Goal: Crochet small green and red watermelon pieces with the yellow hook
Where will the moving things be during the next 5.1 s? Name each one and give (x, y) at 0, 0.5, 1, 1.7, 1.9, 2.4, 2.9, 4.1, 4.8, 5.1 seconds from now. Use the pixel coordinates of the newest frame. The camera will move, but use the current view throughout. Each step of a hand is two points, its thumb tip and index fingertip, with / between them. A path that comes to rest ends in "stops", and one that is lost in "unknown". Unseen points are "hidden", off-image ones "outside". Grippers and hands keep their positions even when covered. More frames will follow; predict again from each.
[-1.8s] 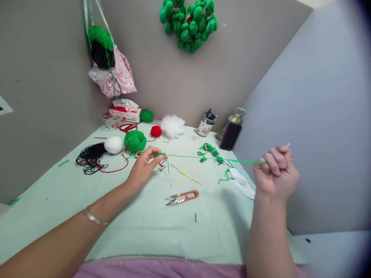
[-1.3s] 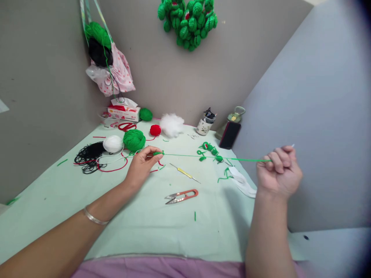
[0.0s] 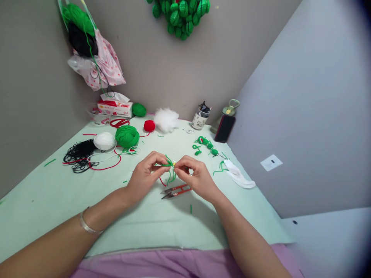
left hand: (170, 167)/(167, 167) (167, 164)/(165, 164) (171, 168)/(171, 168) (169, 169)/(171, 165) (170, 169)/(171, 169) (171, 167)/(171, 159) (171, 170)/(172, 167) (173, 172)/(174, 170) stops
right hand: (176, 169)/(175, 173) (180, 168)/(181, 173) (176, 168)/(176, 164) (177, 169)/(170, 166) (176, 168)/(171, 166) (184, 162)/(180, 163) (183, 164)/(178, 166) (181, 166)/(176, 168) stops

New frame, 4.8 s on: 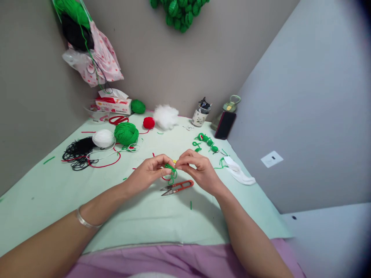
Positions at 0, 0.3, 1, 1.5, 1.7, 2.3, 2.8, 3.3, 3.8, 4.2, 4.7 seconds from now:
small green and red crocheted watermelon piece: (170, 168) (170, 166) (165, 167) (157, 157) (164, 162) (169, 164) (174, 173) (173, 177) (169, 167) (172, 167) (173, 168)
metal needle threaded with green yarn: (174, 167) (175, 165) hidden hidden hidden hidden (176, 165) (189, 156) (185, 160) (181, 163) (179, 165)
left hand: (173, 169)/(174, 169) (174, 167)/(174, 167) (172, 171)/(169, 167) (164, 163)/(159, 159) (170, 164)/(165, 162) (170, 164)/(166, 164) (176, 175)/(174, 174) (173, 178)/(173, 176) (174, 170)/(173, 167) (175, 170)/(176, 167) (176, 171)/(176, 169)
right hand: (179, 165)/(175, 168) (179, 164)/(175, 166) (175, 171)/(169, 174) (281, 134)/(280, 141) (252, 135)/(253, 135) (170, 170)/(169, 169) (180, 163)/(176, 166) (191, 152)/(193, 159) (208, 144)/(201, 139) (188, 161)/(183, 163) (185, 163)/(179, 166)

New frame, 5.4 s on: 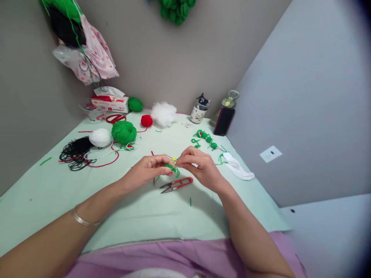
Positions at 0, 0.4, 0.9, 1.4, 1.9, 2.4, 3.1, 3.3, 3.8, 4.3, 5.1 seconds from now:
metal needle threaded with green yarn: (175, 164) (173, 163) hidden hidden hidden (185, 159) (178, 166) (178, 166) (177, 166) (177, 167) (228, 145)
left hand: (174, 170)/(175, 169) (173, 167)/(173, 166) (173, 166)/(171, 165) (171, 169)/(166, 168) (170, 173)/(166, 172) (172, 168)/(173, 165) (173, 170)/(176, 170) (173, 171)/(176, 171) (173, 169)/(176, 169) (173, 171)/(176, 171) (172, 171)/(168, 170)
right hand: (180, 164)/(175, 166) (177, 162)/(173, 161) (176, 163)/(171, 164) (176, 166)/(171, 168) (282, 131)/(278, 137) (192, 157)/(187, 158) (184, 161)/(179, 164) (183, 162)/(178, 165) (183, 164)/(178, 166) (182, 165)/(177, 168) (172, 169)/(168, 171)

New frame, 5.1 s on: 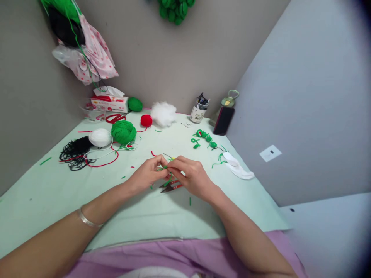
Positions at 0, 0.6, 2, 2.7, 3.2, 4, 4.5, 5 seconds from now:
metal needle threaded with green yarn: (227, 144) (263, 129) (179, 166) (173, 163) (193, 153) (227, 135) (178, 163) (177, 165)
left hand: (172, 171)/(167, 170) (167, 172)/(164, 171) (172, 169)/(176, 170) (171, 164)/(168, 162) (170, 170)/(167, 166) (171, 169)/(168, 164) (171, 168)/(173, 164) (172, 168)/(175, 166)
right hand: (171, 168)/(167, 170) (260, 130)/(260, 136) (183, 162)/(178, 164) (174, 163)/(172, 163) (172, 166)/(169, 166) (233, 133)/(231, 133) (184, 161)/(179, 163) (183, 163)/(177, 166)

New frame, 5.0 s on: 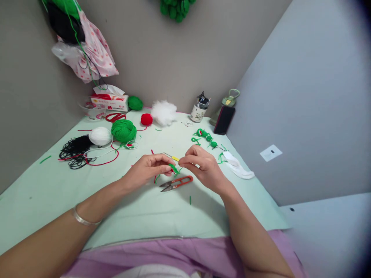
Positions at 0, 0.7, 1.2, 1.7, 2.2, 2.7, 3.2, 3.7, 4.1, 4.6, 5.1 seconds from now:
metal needle threaded with green yarn: (178, 164) (176, 166) (174, 164) (172, 162) (215, 147) (262, 129) (182, 157) (177, 162) (175, 163) (214, 145) (251, 127)
left hand: (173, 167)/(176, 166) (172, 167)/(174, 166) (173, 166)/(172, 164) (173, 164)/(172, 164) (173, 169)/(167, 166) (169, 170)/(166, 165) (172, 166)/(173, 163) (171, 165)/(175, 165) (173, 164)/(174, 164) (176, 168)/(172, 169) (174, 169)/(170, 169)
right hand: (184, 162)/(178, 165) (180, 164)/(176, 166) (175, 163)/(174, 166) (176, 164)/(174, 165) (175, 165)/(172, 166) (262, 129)/(257, 135) (190, 156)/(184, 158) (186, 160)/(179, 163) (180, 162)/(176, 163) (174, 168)/(167, 169) (254, 128)/(250, 134)

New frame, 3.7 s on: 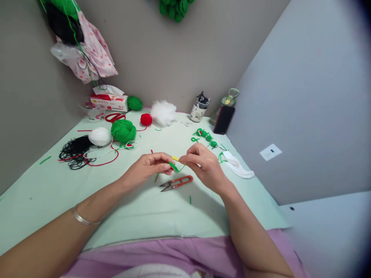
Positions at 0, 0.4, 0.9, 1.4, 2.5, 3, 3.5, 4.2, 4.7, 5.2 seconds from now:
metal needle threaded with green yarn: (177, 161) (175, 163) (214, 144) (251, 127) (178, 161) (175, 163) (214, 149) (271, 128) (182, 160) (178, 162)
left hand: (171, 165)/(175, 164) (173, 164)/(174, 164) (176, 168)/(172, 168) (174, 169)/(170, 169) (172, 163)/(173, 162) (173, 164)/(173, 166) (173, 166)/(171, 168) (174, 169)/(169, 171) (172, 162)/(173, 165) (171, 161)/(172, 165)
right hand: (185, 159)/(179, 163) (180, 161)/(176, 162) (174, 168)/(167, 169) (254, 128)/(249, 133) (187, 159)/(180, 162) (181, 162)/(175, 164) (174, 166)/(168, 165) (267, 130)/(265, 134) (189, 159)/(183, 160) (186, 162)/(180, 163)

